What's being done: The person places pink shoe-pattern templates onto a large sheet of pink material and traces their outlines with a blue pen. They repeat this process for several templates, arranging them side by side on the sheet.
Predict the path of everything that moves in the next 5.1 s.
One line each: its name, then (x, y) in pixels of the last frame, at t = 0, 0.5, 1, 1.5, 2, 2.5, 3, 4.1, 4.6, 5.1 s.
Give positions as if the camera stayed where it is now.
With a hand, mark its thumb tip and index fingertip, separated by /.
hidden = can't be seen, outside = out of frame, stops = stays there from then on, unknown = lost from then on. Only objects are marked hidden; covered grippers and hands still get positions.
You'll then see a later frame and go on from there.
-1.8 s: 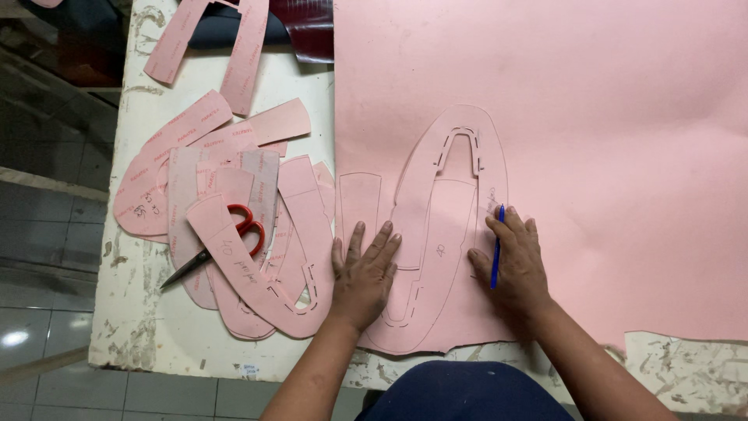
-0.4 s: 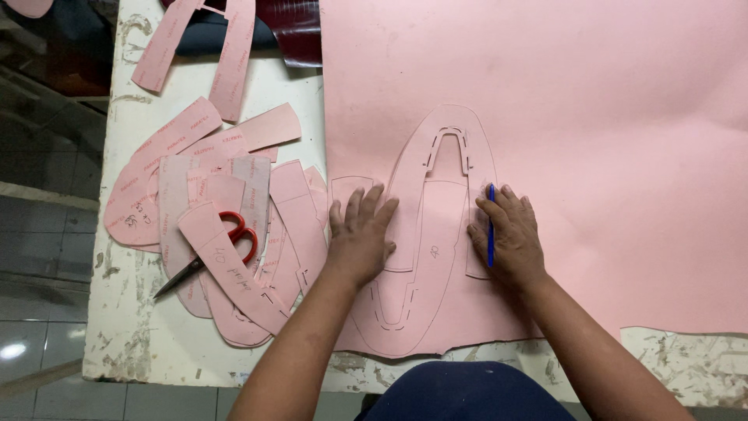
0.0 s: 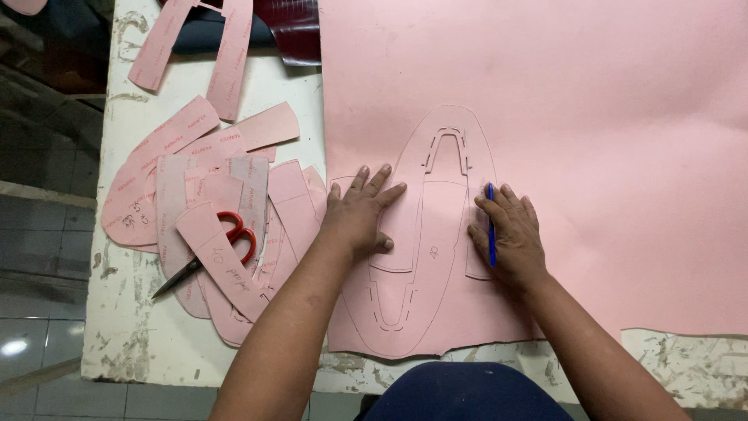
blue pen: (491, 226) (498, 224) (491, 222) (548, 277) (561, 260) stops
pink U-shaped shoe template marked 39: (482, 178) (487, 175) (481, 175) (539, 237) (534, 226) (526, 225) stops
left hand: (387, 252)/(405, 185) (380, 241)/(407, 184) (383, 235)/(398, 187) (449, 315)/(451, 262) (443, 297)/(433, 252) (425, 293)/(423, 265) (430, 295)/(428, 265) stops
right hand: (465, 222)/(475, 191) (472, 223)/(481, 190) (455, 229)/(475, 187) (525, 272)/(537, 242) (542, 259)/(542, 227) (532, 259)/(542, 229) stops

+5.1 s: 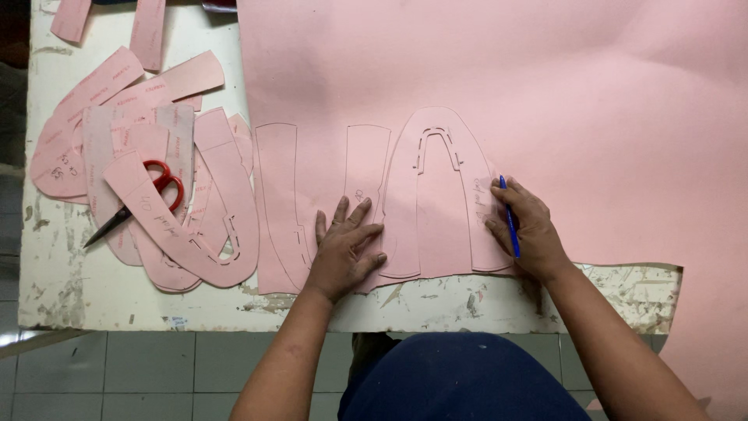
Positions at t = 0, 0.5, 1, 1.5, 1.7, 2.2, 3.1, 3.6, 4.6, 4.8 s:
blue pen: (511, 218) (509, 218) (508, 219) (480, 171) (461, 151) (394, 241) (401, 184) (401, 176) (438, 103) (446, 100)
pink U-shaped shoe template marked 39: (477, 182) (477, 182) (479, 181) (485, 190) (489, 205) (494, 169) (495, 168) (496, 169) (491, 186) (489, 185)
left hand: (386, 259)/(382, 229) (385, 260)/(382, 229) (388, 253)/(398, 228) (431, 248)/(421, 220) (433, 248)/(424, 222) (459, 250)/(453, 225) (444, 244)/(432, 213) (447, 236)/(436, 207) (438, 211)/(470, 159) (433, 209)/(470, 160)
right hand: (484, 218)/(490, 187) (483, 219)/(489, 188) (486, 220)/(488, 190) (454, 178)/(450, 169) (442, 168)/(440, 160) (388, 257)/(392, 251) (393, 197)/(400, 195) (392, 189)/(401, 187) (422, 115)/(430, 113) (430, 112)/(436, 109)

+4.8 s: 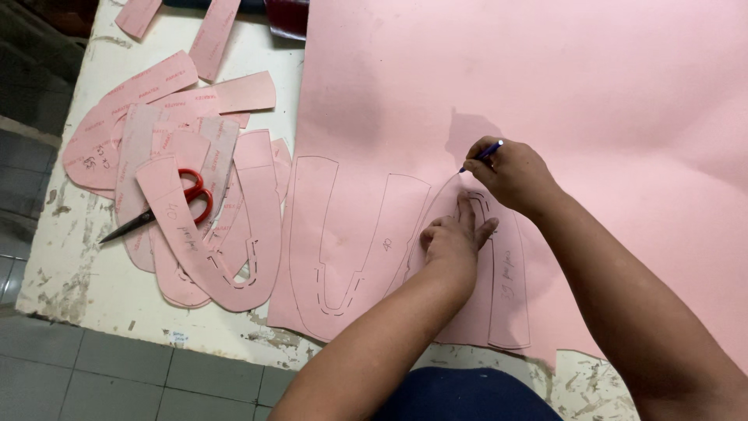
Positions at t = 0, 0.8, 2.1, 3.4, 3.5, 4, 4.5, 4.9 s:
blue pen: (483, 156) (543, 240) (536, 360) (491, 346) (494, 329) (503, 269) (536, 279) (541, 300)
pink U-shaped shoe template marked 39: (507, 246) (500, 248) (482, 245) (486, 245) (489, 246) (496, 245) stops
left hand: (447, 256)/(493, 216) (468, 286)/(482, 226) (481, 300)/(470, 212) (482, 297)/(475, 215) (477, 287)/(477, 216) (440, 247)/(456, 211) (415, 247)/(427, 219) (412, 271)/(428, 216)
right hand: (464, 164)/(470, 162) (523, 235)/(530, 230) (518, 353)/(525, 349) (476, 341)/(483, 334) (477, 324)/(486, 320) (487, 264)/(494, 259) (535, 286)/(530, 278) (530, 309)/(519, 299)

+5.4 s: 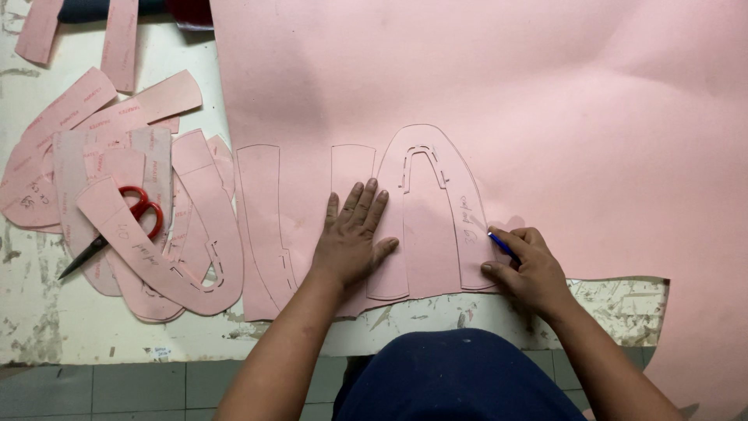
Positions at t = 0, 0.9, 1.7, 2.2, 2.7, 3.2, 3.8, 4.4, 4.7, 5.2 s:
blue pen: (504, 247) (512, 254) (519, 261) (523, 258) (520, 260) (519, 260) (519, 261) (521, 268) (515, 270) (495, 228)
left hand: (399, 239)/(385, 190) (398, 244)/(382, 196) (393, 245)/(382, 207) (387, 233)/(385, 203) (382, 232)/(382, 200) (382, 229)/(383, 199) (385, 233)/(386, 206) (384, 237)/(383, 210) (384, 242)/(383, 213) (392, 241)/(391, 204)
right hand: (483, 267)/(494, 231) (490, 264)/(489, 239) (496, 267)/(496, 247) (501, 265)/(500, 242) (499, 265)/(498, 241) (498, 264)/(496, 241) (505, 267)/(500, 250) (498, 281)/(496, 252) (492, 281)/(491, 251) (482, 228)/(468, 230)

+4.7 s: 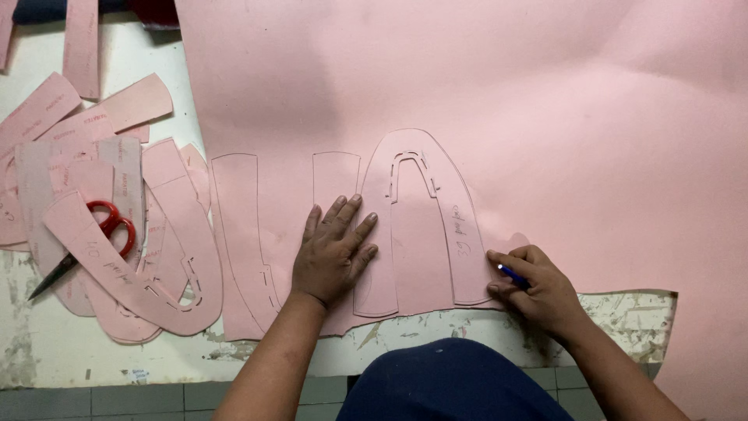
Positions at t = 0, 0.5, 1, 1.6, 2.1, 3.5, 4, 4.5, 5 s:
blue pen: (513, 276) (492, 234) (417, 310) (500, 233) (524, 210) (509, 222) (511, 222) stops
pink U-shaped shoe template marked 39: (457, 209) (463, 204) (471, 197) (481, 200) (490, 181) (474, 200) stops
left hand: (376, 248)/(375, 218) (384, 247)/(383, 209) (376, 283)/(394, 199) (412, 288)/(403, 230) (388, 254)/(380, 223) (370, 228)/(383, 203) (372, 231)/(383, 201) (383, 238)/(389, 204) (395, 259)/(384, 205)
right hand: (490, 287)/(489, 255) (478, 234)/(464, 236) (413, 318)/(394, 306) (480, 248)/(509, 214) (497, 221)/(516, 200) (490, 231)/(503, 213) (490, 231)/(504, 214) (493, 233)/(504, 216) (491, 225)/(501, 202)

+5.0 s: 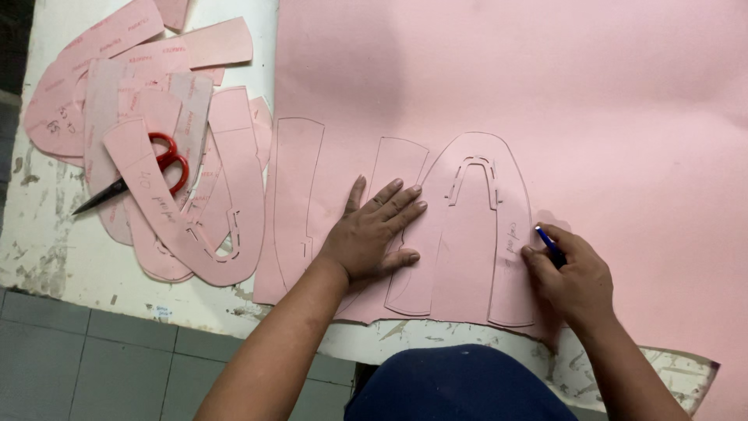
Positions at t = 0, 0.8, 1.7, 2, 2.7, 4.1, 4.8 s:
blue pen: (549, 244) (529, 249) (555, 285) (532, 290) (535, 303) (475, 264) (474, 323)
left hand: (421, 259)/(423, 203) (410, 265)/(413, 212) (410, 259)/(416, 215) (406, 255)/(414, 213) (408, 288)/(427, 207) (413, 269)/(442, 203) (414, 265)/(444, 200)
right hand: (526, 249)/(541, 228) (513, 254)/(521, 226) (532, 287)/(539, 280) (508, 309)/(527, 286) (519, 293)/(503, 289) (453, 259)/(450, 246) (456, 327)/(448, 310)

